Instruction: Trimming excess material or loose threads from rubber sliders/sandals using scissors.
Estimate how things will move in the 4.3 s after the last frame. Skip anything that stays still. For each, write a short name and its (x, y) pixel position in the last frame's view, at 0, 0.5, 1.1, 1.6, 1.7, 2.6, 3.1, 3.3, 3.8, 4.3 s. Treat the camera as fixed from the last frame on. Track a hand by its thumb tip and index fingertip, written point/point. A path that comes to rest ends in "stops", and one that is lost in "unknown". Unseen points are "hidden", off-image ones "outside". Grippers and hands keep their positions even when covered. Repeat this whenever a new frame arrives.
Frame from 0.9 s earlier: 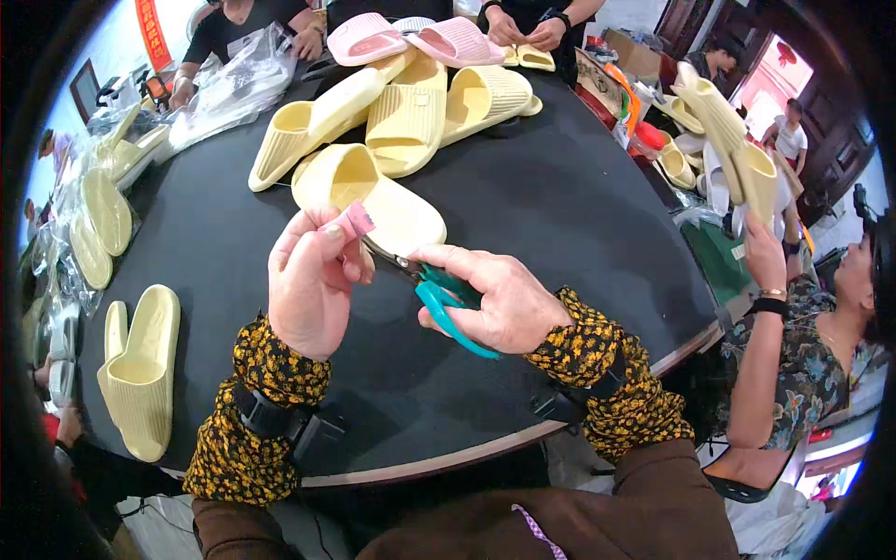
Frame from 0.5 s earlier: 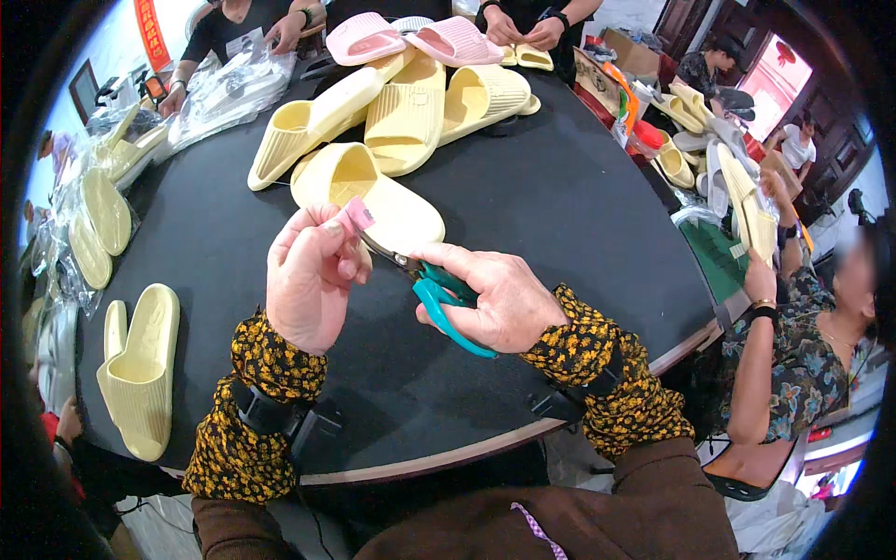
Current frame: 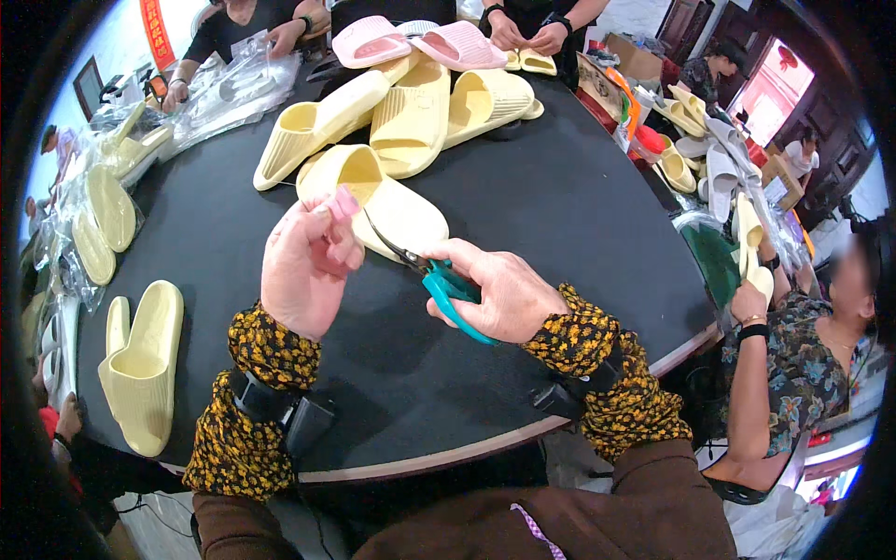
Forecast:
teal-handled scissors: (435, 277) (419, 330) (437, 327) stops
small pink wrapped packet: (342, 204) (372, 212) (424, 270) (427, 263) (426, 264) (430, 264) (424, 258) (424, 258) (422, 259) (400, 332)
left hand: (325, 210)/(333, 208) (343, 209)/(361, 217) (404, 259)/(425, 247) (416, 285)/(415, 272) (416, 285)/(414, 275) (421, 283)/(419, 278) (414, 280)/(424, 270) (411, 277)/(425, 278) (419, 275)/(422, 254) (408, 335)/(398, 325)
right hand: (431, 306)/(425, 258) (440, 339)/(428, 308) (453, 266)/(447, 255) (448, 261)/(446, 252) (447, 260)/(444, 254) (445, 253)/(438, 257) (444, 259)/(438, 263) (444, 260)/(441, 262) (441, 259)/(438, 259) (424, 311)/(423, 317)

